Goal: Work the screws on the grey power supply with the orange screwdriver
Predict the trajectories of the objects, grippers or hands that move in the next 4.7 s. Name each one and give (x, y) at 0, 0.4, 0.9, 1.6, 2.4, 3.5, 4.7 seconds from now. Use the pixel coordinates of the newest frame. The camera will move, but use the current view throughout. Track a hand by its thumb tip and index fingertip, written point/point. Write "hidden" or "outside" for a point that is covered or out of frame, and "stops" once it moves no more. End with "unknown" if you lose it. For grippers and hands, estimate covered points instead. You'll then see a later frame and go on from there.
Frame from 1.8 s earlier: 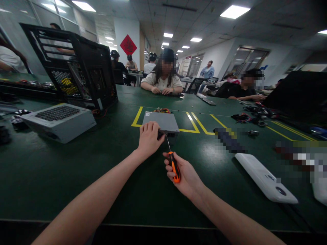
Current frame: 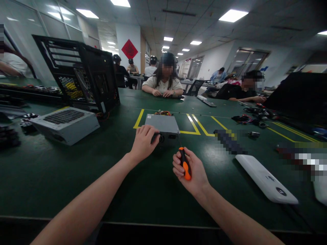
orange and black screwdriver: (184, 159) (183, 159) (186, 158) (184, 148) (170, 167) (176, 165) (171, 168)
small silver screw: hidden hidden hidden (165, 139) (159, 133) (173, 138) (163, 139)
left hand: (159, 136)/(159, 134) (160, 148)/(160, 147) (162, 148)/(161, 149) (166, 138)/(164, 142) (159, 132)/(159, 136) (166, 141)/(168, 146) (161, 140)/(162, 136)
right hand: (184, 148)/(181, 156) (184, 149)/(180, 156) (185, 148)/(182, 154) (182, 138)/(178, 134) (167, 155)/(161, 167) (176, 154)/(172, 160) (169, 156)/(164, 165)

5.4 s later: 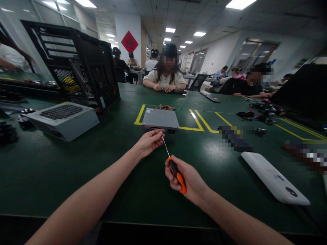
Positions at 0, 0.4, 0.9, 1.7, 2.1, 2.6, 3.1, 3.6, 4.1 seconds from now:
orange and black screwdriver: (174, 169) (175, 170) (175, 169) (178, 167) (182, 164) (181, 163) (182, 161) stops
small silver screw: (162, 137) (162, 137) (165, 136) (170, 135) (178, 136) (177, 135) hidden hidden hidden
left hand: (162, 134)/(164, 131) (163, 135)/(165, 132) (162, 132)/(167, 133) (165, 132)/(169, 139) (168, 139)/(170, 141) (168, 141)/(170, 141) (165, 139)/(168, 136) (161, 136)/(165, 126) (160, 137)/(165, 126)
right hand: (172, 156)/(167, 165) (172, 157)/(167, 166) (173, 156)/(169, 165) (176, 155)/(172, 162) (181, 152)/(177, 157) (181, 151)/(177, 156) (179, 151)/(179, 154) stops

